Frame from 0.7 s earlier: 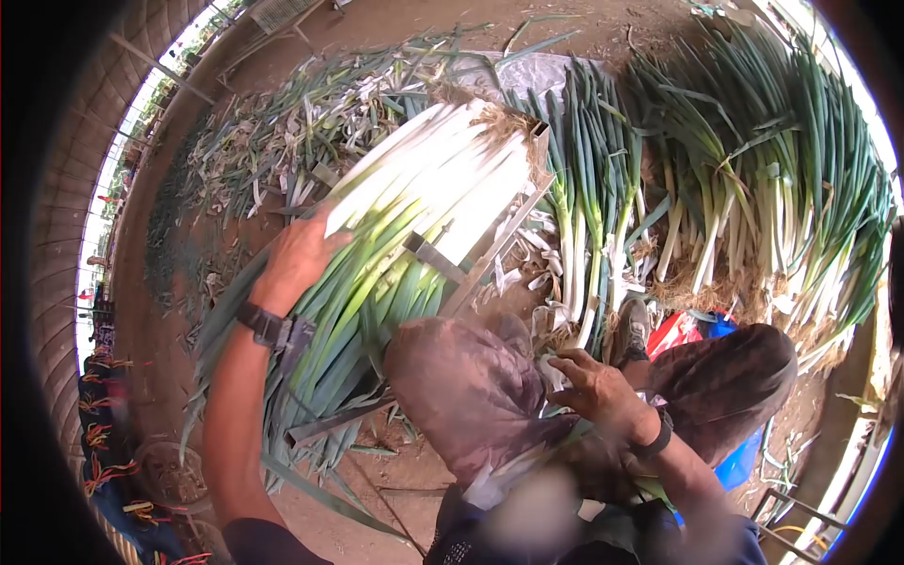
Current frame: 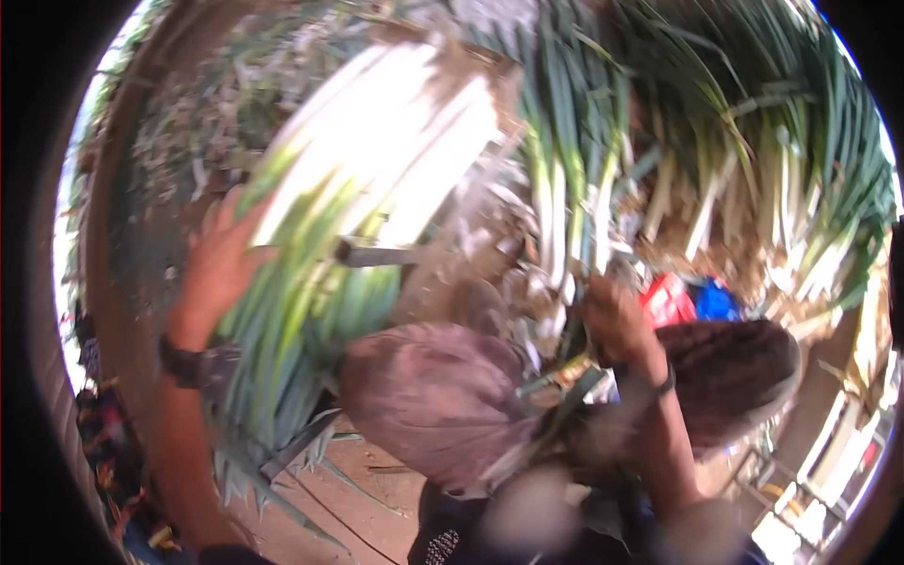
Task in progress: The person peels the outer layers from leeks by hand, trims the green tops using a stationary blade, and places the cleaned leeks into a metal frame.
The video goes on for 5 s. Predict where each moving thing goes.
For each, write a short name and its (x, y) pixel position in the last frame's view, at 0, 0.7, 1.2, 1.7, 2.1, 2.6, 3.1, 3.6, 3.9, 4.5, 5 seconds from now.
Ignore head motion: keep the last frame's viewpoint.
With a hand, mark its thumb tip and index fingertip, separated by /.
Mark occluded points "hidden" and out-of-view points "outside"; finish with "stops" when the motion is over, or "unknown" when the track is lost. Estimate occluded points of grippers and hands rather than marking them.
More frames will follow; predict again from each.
leek with white stalk and green leaves: (542, 191) (541, 178) (537, 180) (535, 168) (648, 160) (726, 388) (803, 446) (759, 317) (759, 323) (746, 333) (668, 329)
leek with white stalk and green leaves: (559, 191) (557, 179) (555, 179) (552, 166) (671, 162) (739, 394) (803, 454) (797, 418) (780, 412) (749, 416) (825, 416)
left hand: (262, 253)/(265, 197) (271, 243)/(275, 196) (272, 244)/(272, 194) (277, 244)/(274, 195) (352, 315)/(361, 210) (697, 361)/(753, 337) (844, 458)/(863, 415) (741, 400)/(755, 352) (743, 358)/(749, 326) (728, 377)/(742, 335) (656, 429)/(670, 352)
right hand: (575, 314)/(575, 288) (534, 253)/(558, 243) (539, 274)/(545, 273) (540, 274)/(530, 267) (684, 276)/(684, 252) (729, 502)/(720, 490) unknown

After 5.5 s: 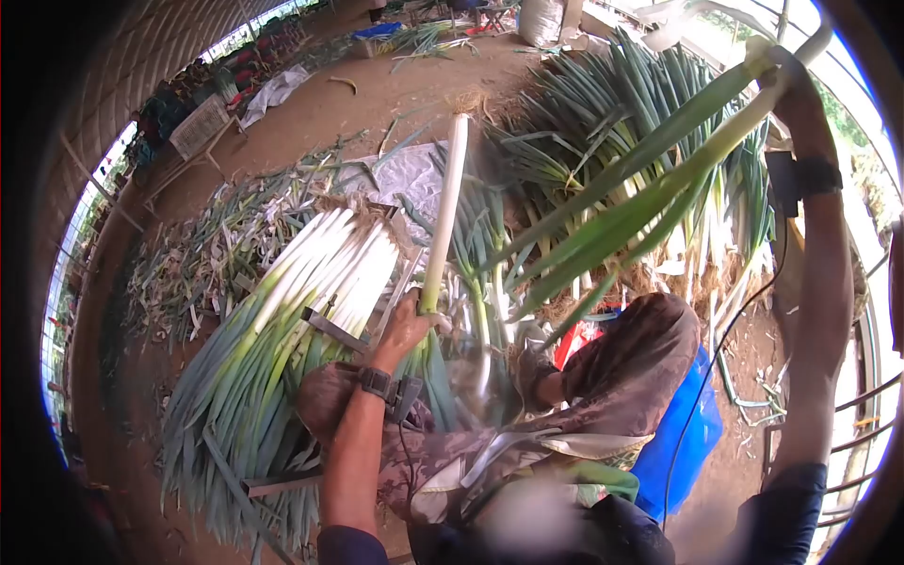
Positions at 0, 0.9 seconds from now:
leek with white stalk and green leaves: (431, 290) (522, 220)
leek with white stalk and green leaves: (713, 148) (551, 254)
left hand: (443, 320)/(434, 301) (540, 238)/(517, 196)
right hand: (763, 49)/(753, 42) (534, 94)/(511, 126)

